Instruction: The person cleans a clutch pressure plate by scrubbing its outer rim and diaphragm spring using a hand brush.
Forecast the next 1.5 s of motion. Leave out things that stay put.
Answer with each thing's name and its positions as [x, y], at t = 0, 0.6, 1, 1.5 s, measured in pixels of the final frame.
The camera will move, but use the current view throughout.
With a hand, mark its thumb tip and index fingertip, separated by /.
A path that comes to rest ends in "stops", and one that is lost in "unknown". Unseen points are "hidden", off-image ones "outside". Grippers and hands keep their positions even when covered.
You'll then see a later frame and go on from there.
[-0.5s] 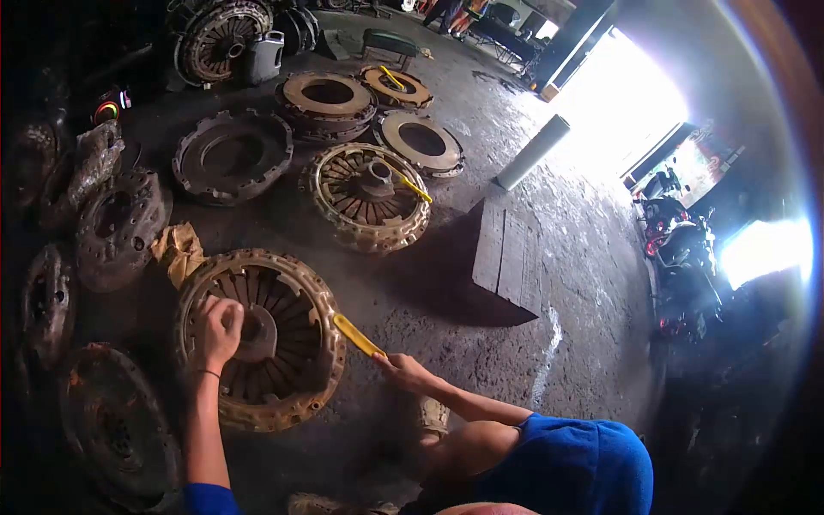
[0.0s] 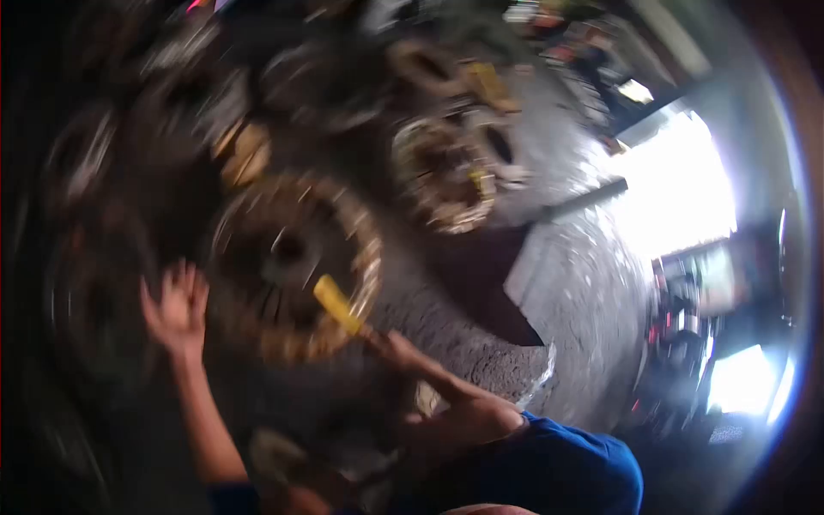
yellow hand brush: [341, 308] [342, 316] [346, 312] [335, 369]
left hand: [142, 281]/[173, 260] [112, 311]/[133, 251] [153, 309]/[173, 331] [166, 308]/[193, 334]
right hand: [366, 331]/[370, 346] [362, 336]/[369, 358] [364, 335]/[367, 353] [361, 379]/[372, 380]

